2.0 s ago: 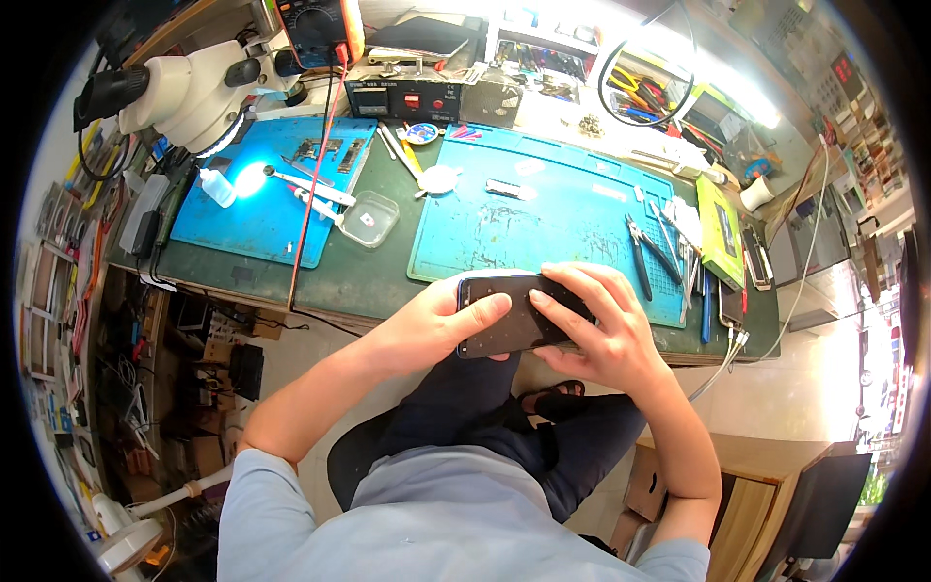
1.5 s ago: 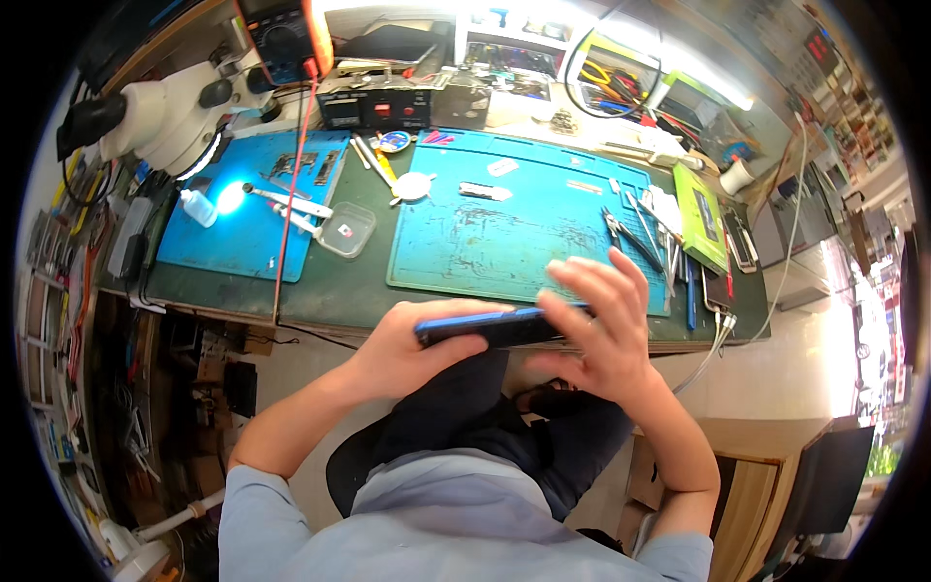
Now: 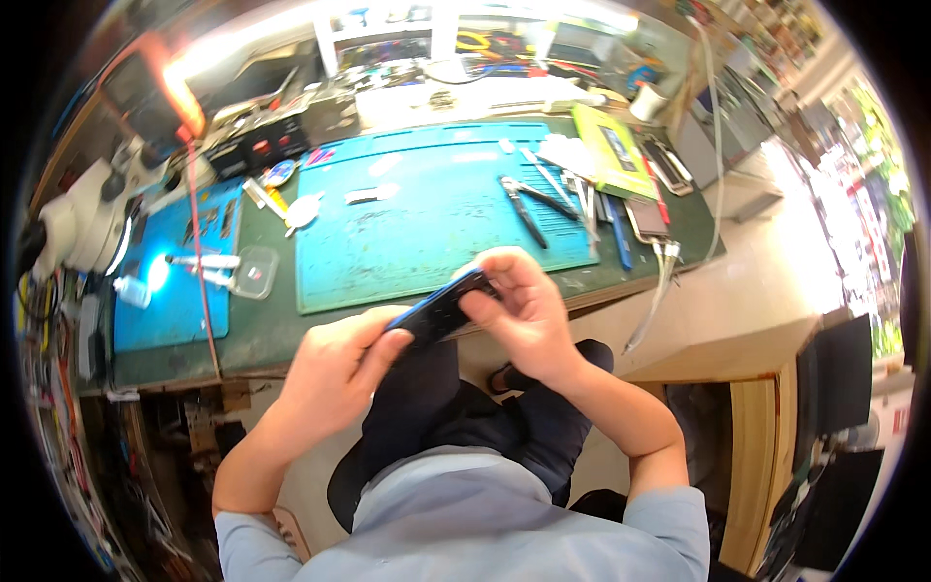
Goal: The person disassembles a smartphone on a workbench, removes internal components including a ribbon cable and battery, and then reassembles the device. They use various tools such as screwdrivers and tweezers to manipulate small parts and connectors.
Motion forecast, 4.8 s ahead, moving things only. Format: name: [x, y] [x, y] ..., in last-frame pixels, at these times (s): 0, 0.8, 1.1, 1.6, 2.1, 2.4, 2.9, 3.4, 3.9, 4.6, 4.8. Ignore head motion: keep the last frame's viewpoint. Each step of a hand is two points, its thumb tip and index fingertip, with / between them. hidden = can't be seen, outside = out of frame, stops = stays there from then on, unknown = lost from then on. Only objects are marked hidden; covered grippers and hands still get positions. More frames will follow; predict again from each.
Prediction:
blue smartphone with black screen: [439, 310] [433, 286] [412, 289] [410, 292] [409, 293] [391, 301] [380, 315] [387, 297] [363, 310] [375, 355] [403, 345]
green phone screen box: [614, 150] [614, 150] [614, 150] [606, 146] [653, 155] [666, 165] stops
left hand: [403, 336]/[408, 312] [403, 301]/[413, 273] [366, 305]/[379, 278] [354, 310]/[372, 286] [346, 310]/[373, 284] [330, 319]/[356, 294] [341, 327]/[342, 302] [347, 314]/[350, 295] [318, 317]/[312, 293] [306, 330]/[320, 342] [308, 321]/[333, 323]
right hand: [462, 306]/[464, 272] [456, 292]/[455, 273] [455, 297]/[455, 269] [580, 169]/[617, 154] [646, 176]/[666, 161] [595, 187]/[597, 163] [432, 321]/[423, 298] [426, 318]/[422, 298] [433, 317]/[429, 290] [438, 338]/[428, 323] [453, 338]/[440, 317]

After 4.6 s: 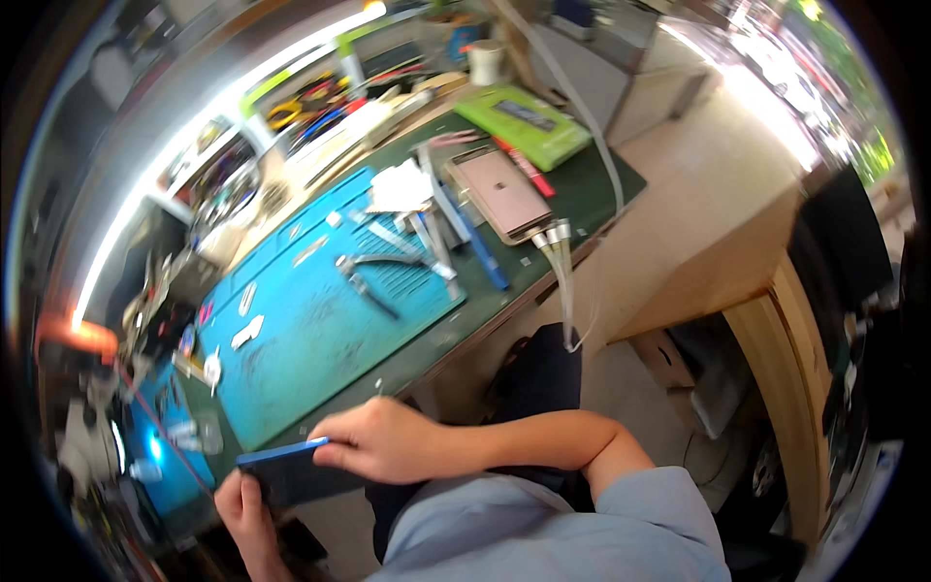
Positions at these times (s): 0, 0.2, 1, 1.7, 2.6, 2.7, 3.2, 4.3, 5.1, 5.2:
blue smartphone with black screen: [298, 473] [321, 454] [297, 540] [347, 568] hidden hidden hidden hidden hidden hidden
green phone screen box: [524, 124] [524, 124] [524, 124] [524, 124] [524, 124] [524, 124] [524, 124] [524, 124] [380, 328] [378, 327]
left hand: [247, 468]/[268, 468] [246, 461]/[270, 449] [307, 552]/[284, 532] [350, 575]/[343, 568] [263, 563]/[276, 555] [275, 557]/[290, 550] [362, 524]/[354, 515] [270, 442]/[242, 423] [362, 403]/[374, 356] [362, 396]/[374, 355]
right hand: [326, 453]/[320, 438] [352, 439]/[339, 420] [315, 531]/[299, 528] [349, 565]/[343, 562] [417, 487]/[409, 476] [416, 488]/[410, 480] [376, 513]/[363, 501] [538, 186]/[565, 144] [440, 399]/[442, 280] [437, 404]/[438, 285]

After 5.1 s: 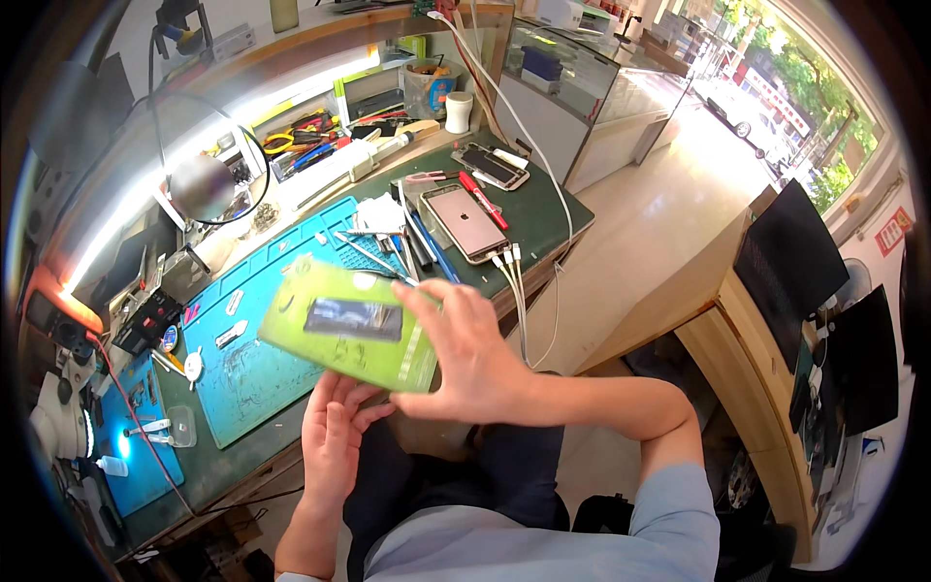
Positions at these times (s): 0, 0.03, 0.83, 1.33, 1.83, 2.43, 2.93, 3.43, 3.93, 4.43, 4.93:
green phone screen box: [354, 323] [351, 326] [327, 347] [293, 342] [323, 303] [656, 265] [746, 251] [736, 193] [685, 130] [692, 123] [711, 113]
clear plastic bag: [436, 230] [436, 230] [430, 230] [384, 187] [366, 172] hidden hidden hidden hidden hidden hidden
left hand: [334, 393]/[345, 357] [334, 388]/[344, 356] [298, 404]/[306, 392] [261, 407]/[278, 390] [278, 362]/[309, 347] [631, 286]/[617, 294] [750, 287]/[719, 257] [736, 212]/[714, 207] [693, 144]/[667, 139] [697, 132]/[670, 115] [715, 125]/[701, 104]
right hand: [404, 394]/[406, 283] [402, 398]/[403, 287] [422, 206]/[443, 202] [393, 199]/[401, 202] [394, 189]/[395, 192] [690, 323]/[667, 323] [759, 299]/[751, 295] [749, 217]/[746, 220] [697, 144]/[695, 153] [695, 132]/[692, 141] [712, 119]/[710, 126]

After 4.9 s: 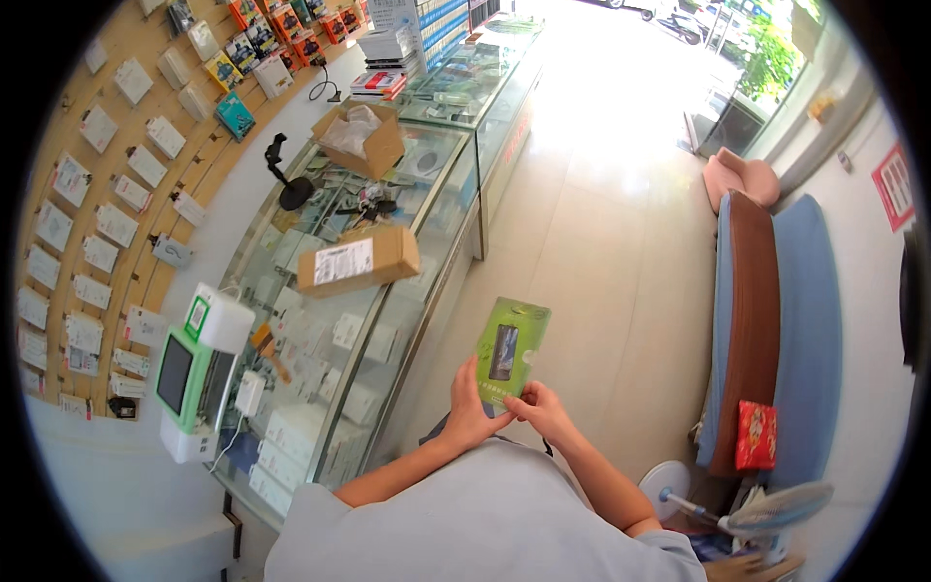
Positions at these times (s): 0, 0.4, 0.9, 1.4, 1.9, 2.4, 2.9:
green phone screen box: [509, 351] [594, 177] [605, 96] [598, 56] [543, 50] [491, 75] [485, 91]
left hand: [516, 412]/[476, 354] [594, 223]/[568, 169] [612, 118]/[590, 92] [569, 53]/[569, 46] [540, 22]/[538, 24] [545, 22]/[530, 22] [542, 26]/[530, 27]
right hand: [508, 395]/[513, 392] [592, 211]/[590, 215] [614, 112]/[610, 114] [606, 57]/[605, 62] [551, 49]/[550, 51] [504, 75]/[501, 75] [489, 93]/[489, 94]

